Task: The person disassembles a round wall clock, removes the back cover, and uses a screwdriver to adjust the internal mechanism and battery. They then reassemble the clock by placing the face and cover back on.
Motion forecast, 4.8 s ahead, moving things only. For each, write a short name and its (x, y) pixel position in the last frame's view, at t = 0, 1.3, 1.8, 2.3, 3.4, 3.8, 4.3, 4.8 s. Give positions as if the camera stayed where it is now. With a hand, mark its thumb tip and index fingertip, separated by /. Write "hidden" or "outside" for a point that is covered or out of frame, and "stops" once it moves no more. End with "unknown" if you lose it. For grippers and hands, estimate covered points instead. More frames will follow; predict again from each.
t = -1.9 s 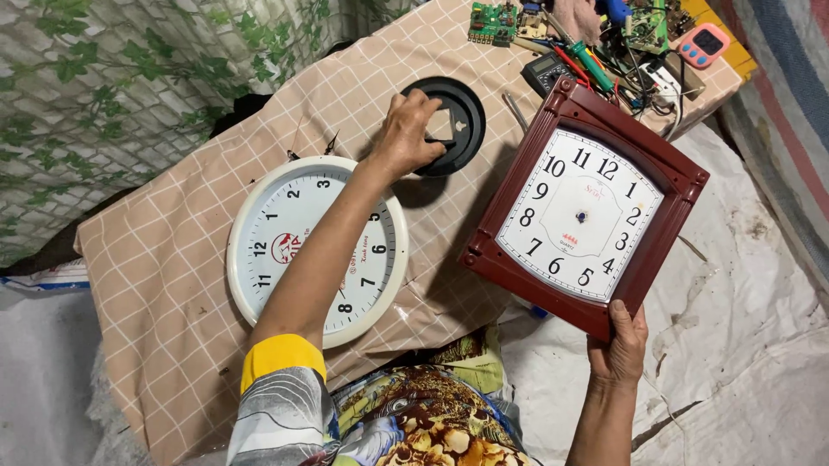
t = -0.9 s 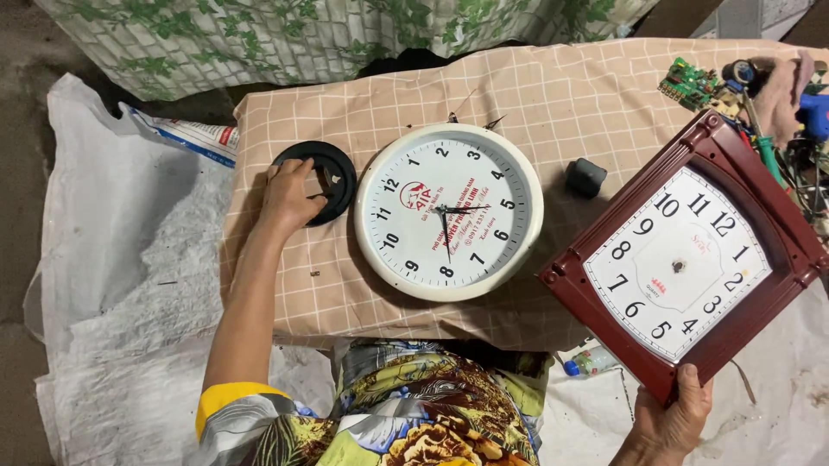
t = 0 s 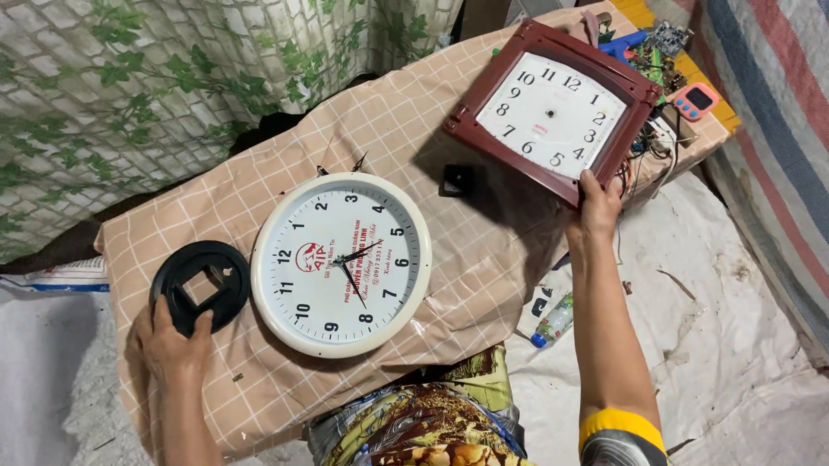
black round plastic cover: (201, 287) (197, 284) (200, 288) (199, 278) (152, 289) (173, 287) (173, 282) (198, 275)
small black square clock movement: (457, 180) (457, 180) (459, 180) (444, 209) (211, 274) stops
left hand: (206, 317)/(162, 301) (214, 316)/(182, 309) (238, 317)/(192, 306) (232, 314)/(197, 300) (172, 333)/(165, 324) (193, 328)/(186, 319) (196, 318)/(193, 307) (207, 276)/(197, 269)
right hand: (586, 176)/(594, 169) (546, 170)/(585, 143) (454, 196)/(460, 171) (438, 233)/(444, 204) (238, 289)/(222, 264) (262, 298)/(243, 264) (309, 301)/(299, 280) (318, 303)/(308, 285)

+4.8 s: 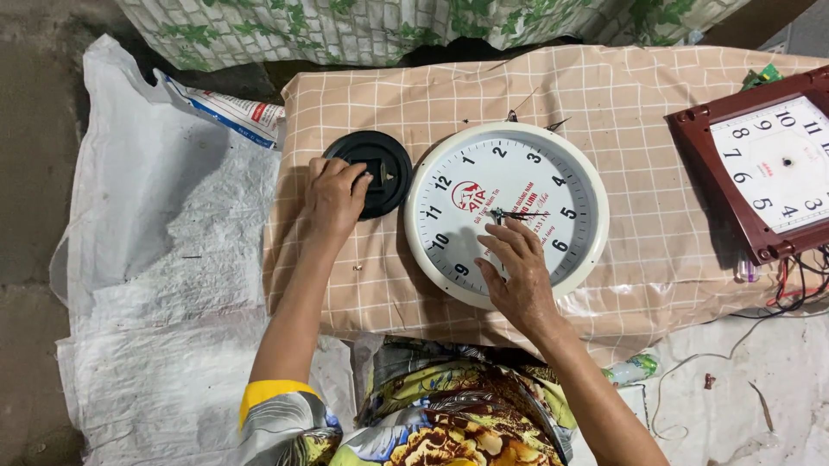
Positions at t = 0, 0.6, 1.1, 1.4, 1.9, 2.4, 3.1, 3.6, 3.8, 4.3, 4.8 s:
square dark red clock frame with dial: (777, 163) (777, 163) (777, 163) (777, 163) (777, 163) (777, 163) (777, 163) (785, 166) (792, 161) (778, 156) (459, 162)
round white wall clock with black back: (506, 215) (511, 217) (509, 223) (519, 222) (598, 215) (633, 217) (626, 224) (620, 221) stops
left hand: (373, 177)/(367, 167) (380, 160)/(371, 168) (377, 170)/(371, 172) (378, 175)/(372, 177) (378, 181)/(375, 167) (600, 229)/(625, 201) (595, 251)/(594, 216) (570, 263)/(575, 233) (558, 266)/(563, 236) (561, 236)/(557, 197) (376, 182)/(352, 155)
right hand: (477, 258)/(478, 237) (574, 261)/(622, 246) (569, 267)/(574, 258) (587, 274)/(590, 268) (652, 285)/(651, 277) (674, 281)/(674, 279) (722, 298)/(727, 294) (801, 250)/(787, 257) (809, 237)/(801, 245) (807, 268)/(801, 284) (540, 244)/(536, 243)

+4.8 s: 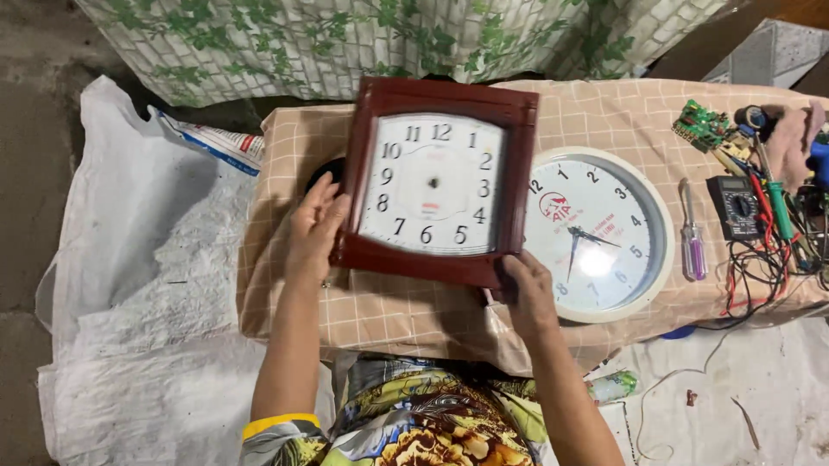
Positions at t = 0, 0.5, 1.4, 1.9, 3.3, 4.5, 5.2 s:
square dark red clock frame with dial: (434, 183) (350, 196) (352, 195) (358, 192) stops
round white wall clock with black back: (589, 234) (589, 234) (589, 234) (589, 234) (600, 234) (604, 235) outside
left hand: (351, 199)/(330, 175) (293, 210)/(266, 186) (305, 211)/(271, 174) (308, 204)/(272, 171) (545, 226)/(538, 183) (540, 201)/(530, 178) (551, 265)/(559, 231)
right hand: (505, 257)/(503, 257) (427, 246)/(423, 239) (430, 242)/(434, 229) (451, 291)/(460, 262) (583, 353)/(583, 339) (650, 291)/(645, 296) outside

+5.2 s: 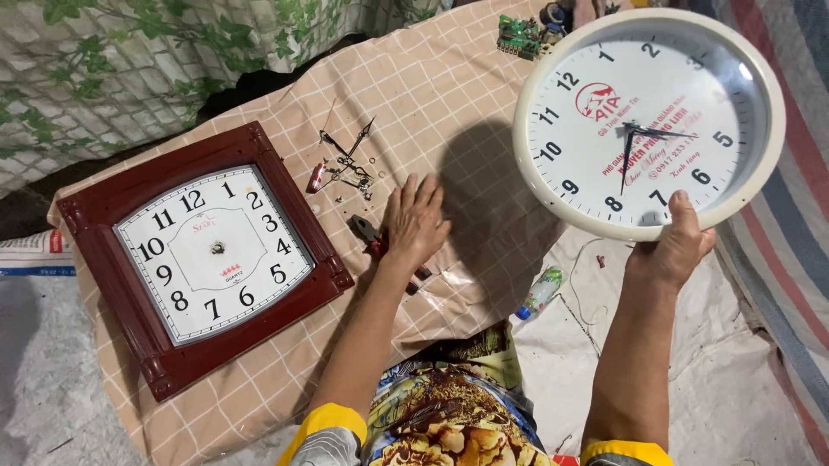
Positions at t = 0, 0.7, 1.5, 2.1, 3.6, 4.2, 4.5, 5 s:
round white wall clock with black back: (648, 126) (617, 126) (592, 104) (630, 117) (552, 69) (488, 145) (492, 145) (482, 146)
left hand: (447, 222)/(439, 187) (444, 211)/(421, 170) (439, 205)/(414, 171) (438, 205)/(418, 166) (431, 216)/(419, 172) (397, 175)/(395, 152) (419, 170)/(408, 153) (420, 184)/(403, 156)
right hand: (682, 202)/(695, 204) (640, 186)/(662, 168) (619, 150)/(637, 140) (667, 168)/(686, 172) (569, 137)/(592, 125) (537, 195)/(521, 170) (537, 194)/(522, 173) (505, 215)/(506, 175)

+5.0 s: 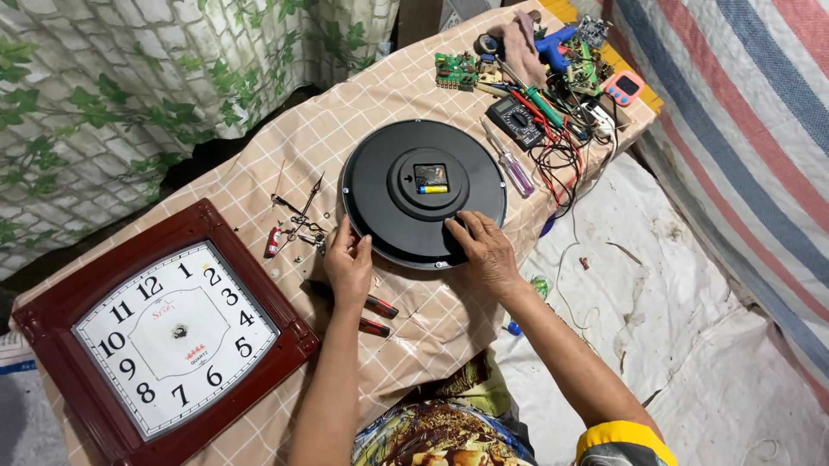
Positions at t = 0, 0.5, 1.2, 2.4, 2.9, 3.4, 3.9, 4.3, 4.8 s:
purple-handled screwdriver: (509, 163) (509, 163) (509, 163) (535, 160) (405, 143) (357, 149) (356, 149) (356, 147) (353, 141)
left hand: (369, 241)/(347, 217) (378, 241)/(355, 214) (389, 241)/(365, 216) (401, 210)/(379, 179) (402, 160)/(405, 124) (369, 155)/(369, 139) (367, 157)/(365, 142) (366, 158)/(362, 145) (362, 151)/(357, 138)
right hand: (458, 256)/(449, 220) (466, 265)/(449, 215) (462, 248)/(446, 205) (545, 168)/(550, 159) (415, 134)/(417, 116) (359, 138)/(362, 130) (354, 138)/(358, 129) (355, 138)/(356, 129) (354, 128)/(357, 115)

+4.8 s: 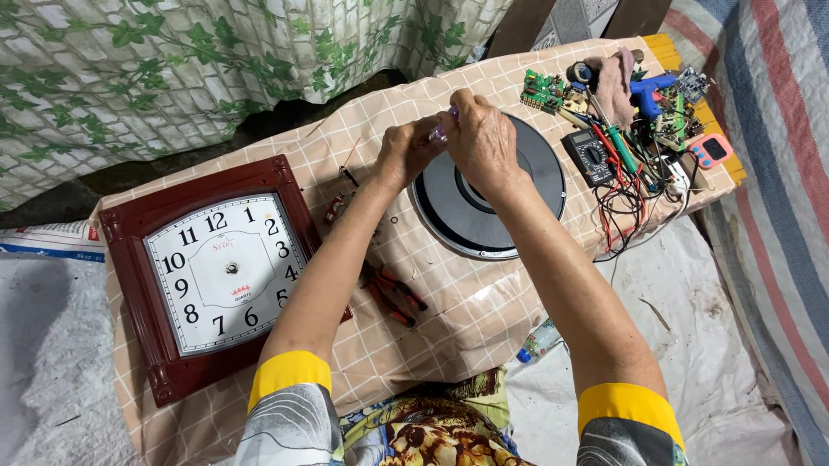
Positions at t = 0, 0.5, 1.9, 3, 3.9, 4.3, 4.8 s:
left hand: (447, 143)/(445, 129) (438, 142)/(445, 127) (418, 110)/(435, 127) (437, 144)/(437, 135) (419, 118)/(429, 127) (400, 108)/(431, 127) (440, 147)/(436, 130)
right hand: (449, 119)/(456, 107) (448, 119)/(435, 102) (425, 120)/(436, 99) (450, 124)/(423, 110) (432, 131)/(423, 95) (432, 131)/(427, 98) (447, 126)/(443, 112)

